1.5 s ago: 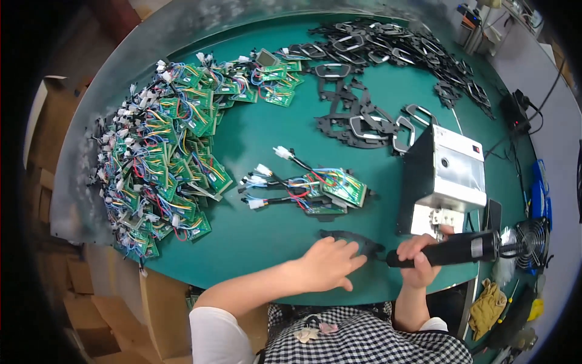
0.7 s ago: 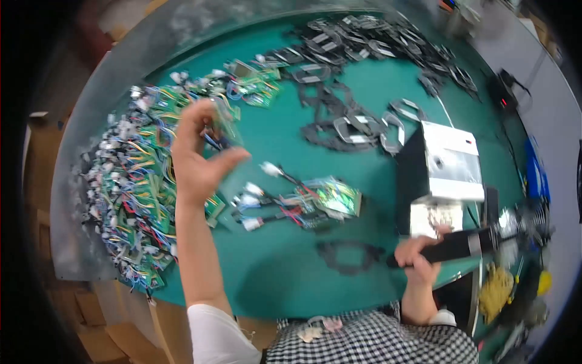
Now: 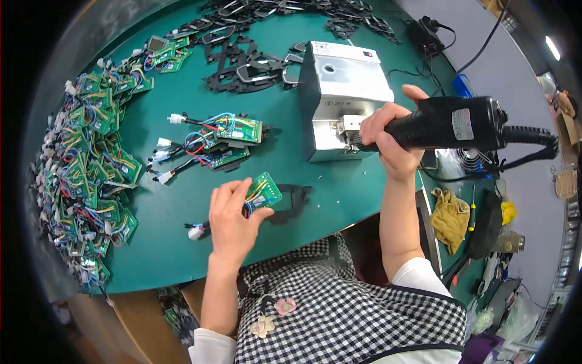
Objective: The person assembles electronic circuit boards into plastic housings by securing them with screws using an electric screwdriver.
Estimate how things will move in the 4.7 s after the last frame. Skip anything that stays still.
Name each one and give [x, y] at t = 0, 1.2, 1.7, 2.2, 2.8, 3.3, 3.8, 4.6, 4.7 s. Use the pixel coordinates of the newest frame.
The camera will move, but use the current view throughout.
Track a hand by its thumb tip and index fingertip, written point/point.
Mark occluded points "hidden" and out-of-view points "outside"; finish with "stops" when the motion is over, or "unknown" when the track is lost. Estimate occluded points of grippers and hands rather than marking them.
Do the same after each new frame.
black electric screwdriver: [436, 126] [435, 152] [394, 170] [339, 186] [418, 132] [264, 121] [434, 102] [304, 146] [300, 149]
black plastic housing: [286, 200] [293, 198] [289, 198] [281, 200] [283, 200] [282, 214] [283, 193] hidden hidden
green circuit board with wires: [261, 193] [283, 200] [282, 198] [278, 199] [279, 197] [275, 207] [277, 191] [268, 205] [267, 201]
left hand: [267, 212]/[253, 181] [280, 221]/[276, 189] [276, 215]/[271, 186] [276, 216]/[271, 188] [266, 216]/[256, 199] [272, 219]/[263, 206] [267, 211]/[254, 173] [271, 207]/[260, 171] [270, 206]/[261, 172]
right hand: [378, 125]/[406, 77] [378, 145]/[428, 104] [329, 185]/[371, 126] [289, 212]/[284, 166] [364, 131]/[399, 88] [234, 177]/[232, 138] [398, 97]/[430, 71] [253, 199]/[257, 142] [253, 202]/[251, 147]

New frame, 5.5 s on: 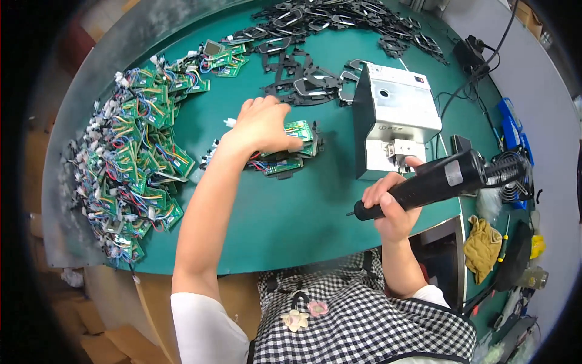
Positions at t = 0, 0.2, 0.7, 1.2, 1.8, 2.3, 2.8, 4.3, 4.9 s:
black electric screwdriver: [426, 187] [418, 178] [408, 175] [409, 175] [409, 172] [407, 171] [393, 167] [327, 154] [327, 154]
black plastic housing: [305, 135] [303, 140] [266, 115] [288, 142] [268, 129] [279, 155] [281, 158] hidden hidden
green circuit board with wires: [296, 132] [297, 138] [262, 119] [283, 145] [264, 139] [274, 162] [279, 164] hidden hidden
stack of circuit boards in housings: [287, 157] [287, 157] [287, 157] [287, 156] [283, 153] [290, 160] [288, 166] [274, 194] [177, 265]
left hand: [292, 146]/[282, 116] [292, 160]/[283, 129] [272, 145]/[256, 112] [281, 162]/[269, 117] [277, 165]/[257, 123] [277, 185]/[260, 140] [284, 190]/[263, 157] [281, 222]/[255, 181] [198, 277]/[176, 259]
right hand: [383, 195]/[407, 154] [380, 187]/[398, 151] [372, 188]/[388, 154] [372, 188]/[389, 156] [379, 181]/[390, 152] [379, 181]/[391, 153] [365, 181]/[382, 145] [277, 176]/[285, 146] [232, 213]/[224, 191]

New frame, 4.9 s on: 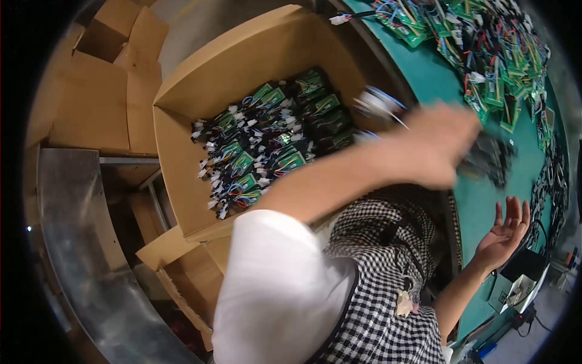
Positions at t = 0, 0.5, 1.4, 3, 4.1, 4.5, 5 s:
black electric screwdriver: [512, 254] [512, 254] [512, 254] [512, 308] [508, 308] [507, 307] [509, 352]
stack of circuit boards in housings: [480, 153] [272, 141] hidden hidden hidden hidden hidden
bunch of wired circuit boards: hidden hidden hidden [558, 149] [545, 188] [519, 198] [523, 196]
left hand: [442, 167]/[460, 130] [267, 151]/[263, 129] [293, 137]/[276, 121] [525, 182]/[538, 185] [538, 173]/[554, 166] [506, 179]/[537, 158] [529, 185]/[544, 174]
right hand: [522, 225]/[523, 203] [493, 215]/[496, 205] [516, 267]/[522, 262] [509, 288]/[522, 293] [508, 287]/[517, 288] [505, 289]/[517, 298] [516, 340]/[516, 349]

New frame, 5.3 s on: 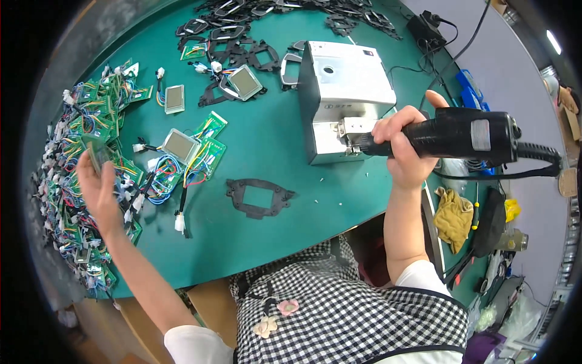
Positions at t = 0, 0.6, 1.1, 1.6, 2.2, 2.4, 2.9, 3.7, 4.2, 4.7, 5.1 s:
black electric screwdriver: [446, 136] [421, 152] [402, 152] [372, 158] [434, 145] [389, 165] [367, 148] [456, 133] [339, 136] [271, 133] [439, 102]
black plastic housing: [258, 197] [258, 197] [299, 194] [299, 193] [293, 197] [294, 195] [291, 197] [291, 194] [286, 199] [289, 212] [288, 187]
green circuit board with wires: [97, 153] [291, 194] [295, 193] [296, 192] [288, 194] [290, 194] [289, 196] [285, 193] [284, 195] [280, 208] [284, 187]
left hand: [106, 163]/[92, 148] [286, 212]/[281, 183] [282, 209]/[289, 179] [285, 210]/[287, 180] [270, 211]/[276, 190] [276, 210]/[278, 192] [278, 215]/[279, 197] [283, 222]/[276, 190] [272, 216]/[271, 200] [275, 214]/[276, 204] [271, 204]/[270, 186]
right hand: [393, 131]/[428, 88] [378, 157]/[408, 110] [345, 156]/[384, 112] [308, 177]/[322, 124] [386, 149]/[413, 103] [335, 178]/[371, 122] [311, 184]/[321, 130] [418, 125]/[438, 88] [278, 165]/[314, 94] [238, 189]/[230, 149] [394, 103]/[421, 70]

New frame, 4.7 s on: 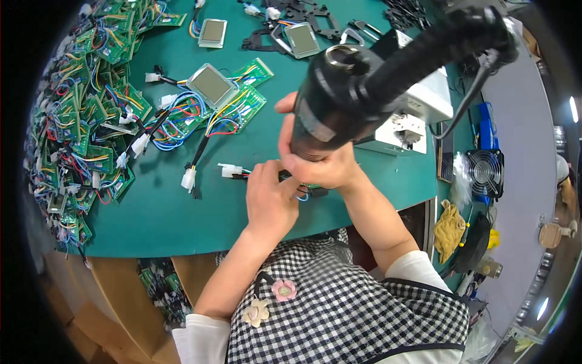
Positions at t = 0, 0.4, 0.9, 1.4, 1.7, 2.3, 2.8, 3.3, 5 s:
black electric screwdriver: [332, 105] [491, 134] [417, 171] [384, 153] [468, 179] [420, 171] [433, 167] [441, 205] [485, 144]
black plastic housing: [314, 191] [318, 164] [320, 155] [317, 136] [315, 123] [302, 106] stops
green circuit board with wires: [305, 185] [313, 162] [315, 155] [304, 152] [311, 119] [298, 104] stops
black plastic housing: [351, 38] [351, 38] [351, 38] [351, 38] [351, 38] [345, 36] [304, 158] stops
green circuit board with wires: hidden hidden hidden hidden hidden hidden hidden [188, 119] [126, 218]
left hand: [294, 189]/[299, 179] [294, 178]/[298, 158] [302, 168]/[307, 161] [299, 169]/[305, 169] [288, 125]/[295, 118] [328, 29]/[335, 29] [285, 123]/[297, 117] [175, 148]/[173, 134] [147, 243]/[143, 216]
right hand: [279, 157]/[282, 108] [458, 121]/[483, 101] [351, 174]/[401, 112] [310, 187]/[317, 124] [448, 182]/[472, 131] [374, 179]/[399, 137] [401, 167]/[421, 130] [418, 206]/[440, 162] [457, 138]/[476, 101]

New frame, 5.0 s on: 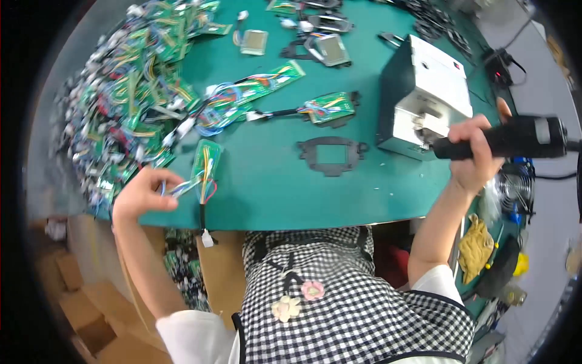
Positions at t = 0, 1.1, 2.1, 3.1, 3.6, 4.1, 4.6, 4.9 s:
black electric screwdriver: [505, 139] [459, 133] [517, 163] [379, 100] [520, 142] [417, 100] [325, 69] [488, 147]
black plastic housing: [332, 155] [341, 156] [346, 158] [331, 166] [339, 159] [336, 167] [336, 174] [342, 160]
green circuit board with wires: [162, 187] [336, 156] [337, 157] [329, 162] [333, 156] [335, 162] [333, 168] [336, 159]
narrow green circuit board with wires: [206, 164] [191, 154] stops
left hand: [175, 210]/[178, 189] [320, 173]/[327, 141] [321, 174]/[325, 143] [326, 172]/[327, 144] [315, 173]/[313, 140] [322, 178]/[316, 165] [324, 180]/[321, 164] [323, 179]/[318, 156]
right hand: [474, 131]/[494, 98] [410, 123]/[449, 93] [505, 141]/[528, 124] [339, 153]/[339, 109] [488, 122]/[514, 103] [353, 113]/[391, 65] [298, 121]/[299, 91] [442, 125]/[482, 97]

